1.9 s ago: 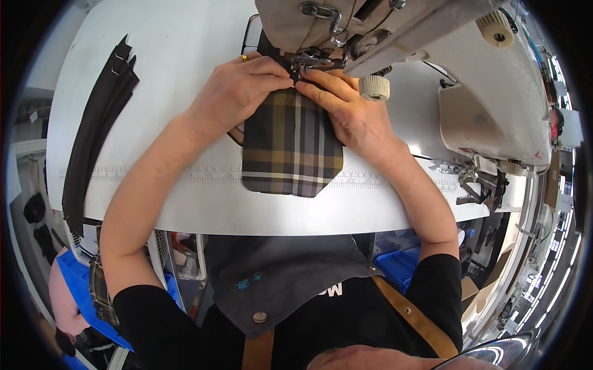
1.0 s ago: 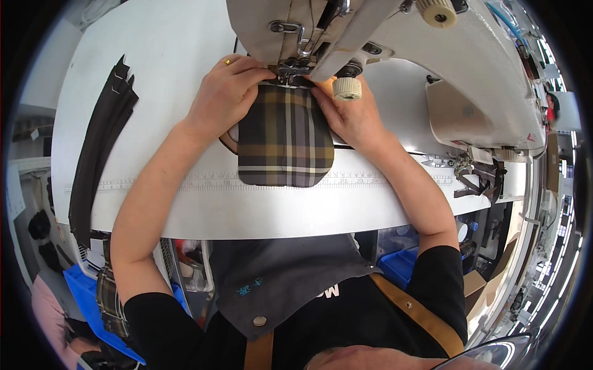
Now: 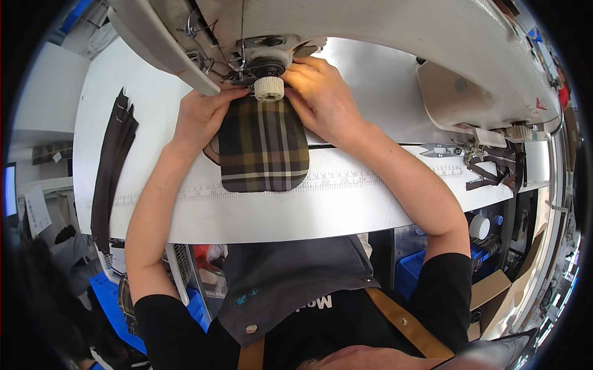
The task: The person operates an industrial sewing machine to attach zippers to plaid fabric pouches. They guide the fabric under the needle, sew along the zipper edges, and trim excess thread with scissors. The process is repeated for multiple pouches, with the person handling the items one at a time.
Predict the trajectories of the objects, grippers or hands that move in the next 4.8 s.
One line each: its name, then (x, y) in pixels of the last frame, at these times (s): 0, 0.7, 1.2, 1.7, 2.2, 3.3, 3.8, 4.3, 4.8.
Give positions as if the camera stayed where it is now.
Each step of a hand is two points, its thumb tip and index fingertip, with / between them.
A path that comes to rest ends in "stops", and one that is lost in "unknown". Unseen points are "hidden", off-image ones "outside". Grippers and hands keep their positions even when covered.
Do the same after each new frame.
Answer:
right hand: (290, 93)/(279, 73) (291, 86)/(283, 71) (289, 85)/(280, 69) (290, 84)/(284, 70) (295, 83)/(288, 69) (561, 129)/(556, 121) (563, 121)/(558, 115) (562, 100)/(559, 95) (562, 95)/(556, 93)

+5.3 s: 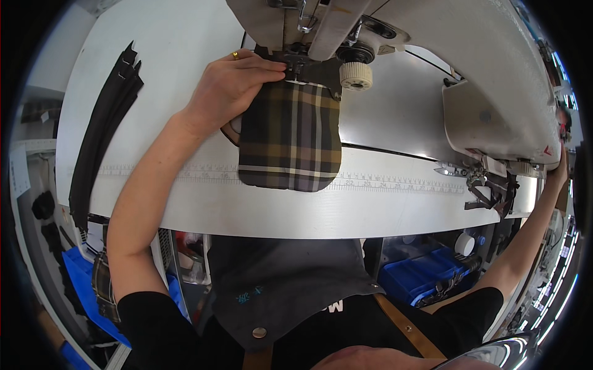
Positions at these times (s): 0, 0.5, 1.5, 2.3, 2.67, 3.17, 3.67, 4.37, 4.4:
right hand: (562, 144)/(557, 139) (562, 145)/(557, 140) (564, 126)/(560, 129) (560, 124)/(559, 132) (567, 132)/(563, 134) (565, 147)/(556, 144) (564, 145)/(557, 141) (560, 160)/(555, 151) (558, 161)/(554, 151)

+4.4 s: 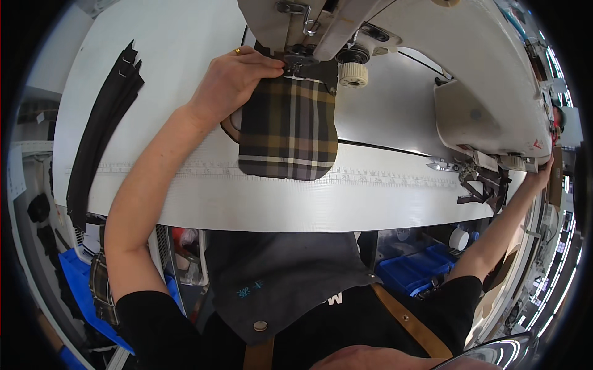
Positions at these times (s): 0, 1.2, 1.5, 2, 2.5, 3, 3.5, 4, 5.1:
plaid pouch panel with sewn zipper and lining: (288, 117) (258, 72) (234, 171) (228, 173) (238, 172) (240, 181) (253, 173) (255, 180) (219, 184)
metal thread snips: (443, 166) (445, 159) (395, 179) (329, 151) (365, 157) (431, 166) stops
left hand: (258, 73)/(274, 70) (262, 86)/(263, 81) (240, 220)/(242, 216) (241, 238)/(243, 238) (243, 240)/(257, 235) (273, 260)/(274, 226) (265, 197)/(263, 170) (267, 196)/(264, 167) (231, 232)/(229, 206)
right hand: (550, 155)/(546, 145) (449, 163)/(451, 147) (381, 179)/(392, 156) (328, 159)/(331, 142) (346, 169)/(354, 151) (313, 233)/(309, 226) (279, 253)/(268, 246) (290, 214)/(286, 209) (311, 240)/(322, 239)

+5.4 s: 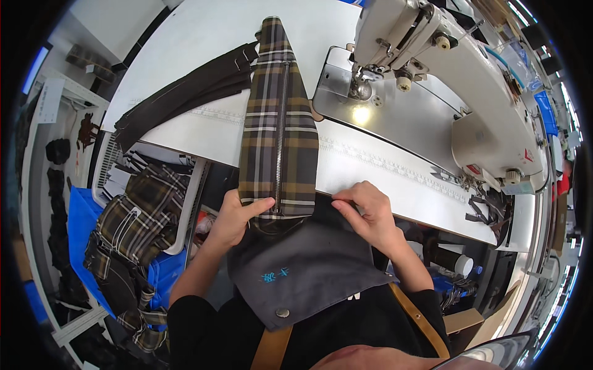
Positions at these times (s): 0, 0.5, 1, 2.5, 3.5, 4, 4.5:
plaid pouch panel with sewn zipper and lining: (280, 134) (168, 123) (143, 215) hidden hidden hidden hidden
plaid pouch panel with open slot: hidden hidden hidden (321, 125) (341, 135) (342, 135) (335, 134)
left hand: (268, 201)/(271, 187) (156, 142)/(157, 117) (139, 217)/(129, 202) (286, 18)/(296, 10) (334, 122)/(339, 103) (337, 120)/(343, 98) (325, 117)/(335, 97)
right hand: (336, 202)/(340, 201) (349, 171)/(347, 171) (370, 163)/(368, 159) (345, 143)/(343, 125) (378, 120)/(380, 117) (388, 100)/(390, 102) (385, 109)/(384, 102)

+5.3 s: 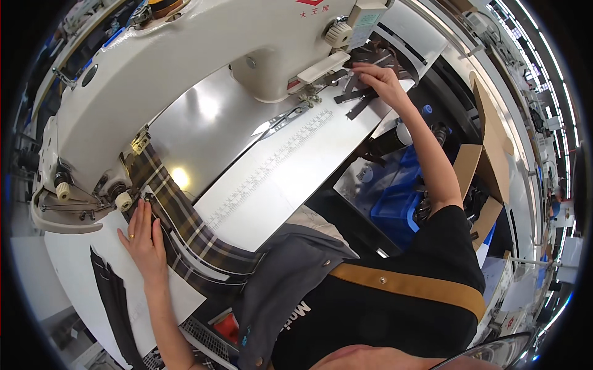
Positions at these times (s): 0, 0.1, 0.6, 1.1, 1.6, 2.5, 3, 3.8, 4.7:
plaid pouch panel with open slot: (181, 220) (180, 220) (175, 232) (175, 232) (175, 232) (175, 232) (192, 232) (193, 225) (191, 221)
brown zipper with metal teeth: (357, 76) (356, 62) (241, 225) (219, 258) (243, 266) (202, 256) (197, 237) (190, 229) (191, 227)
left hand: (155, 222)/(146, 204) (155, 225)/(146, 206) (239, 307)/(242, 298) (242, 312)/(251, 302) (254, 290)/(261, 275) (243, 301)/(245, 282) (160, 214)/(153, 202) (157, 218)/(154, 203) (153, 232)/(151, 214)
right hand: (362, 76)/(354, 68) (362, 75)/(352, 66) (237, 245)/(244, 227) (226, 275)/(204, 263) (256, 272)/(229, 264) (181, 215)/(163, 221) (180, 204)/(169, 203) (173, 197)/(162, 198) (172, 196)/(161, 193)

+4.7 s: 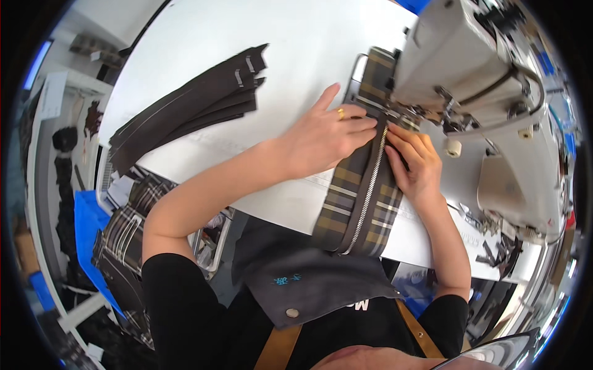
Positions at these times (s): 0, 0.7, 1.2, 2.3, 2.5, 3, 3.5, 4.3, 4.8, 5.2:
plaid pouch panel with open slot: (366, 171) (365, 169) (366, 173) (381, 188) (382, 187) (384, 187) (384, 188) (383, 190) (385, 182) (385, 185)
dark lining strip: (181, 106) (188, 93) (269, 176) (330, 181) (330, 180) (331, 179) (332, 179) (330, 180) stops
left hand: (341, 134)/(361, 126) (205, 63)/(198, 65) (243, 163)/(263, 151) (350, 132)/(374, 124) (348, 132)/(372, 122) (349, 132)/(373, 125) (350, 135)/(374, 129) (352, 149)/(373, 129) (348, 139)/(377, 126) (348, 135)/(379, 124)
right hand: (389, 147)/(391, 135) (391, 145)/(391, 133) (387, 143)/(389, 133) (385, 148)/(387, 136) (383, 149)/(386, 136) (382, 151)/(386, 137) (382, 151)/(386, 133) (379, 149)/(384, 125) (569, 222)/(575, 215) (564, 230)/(561, 222)

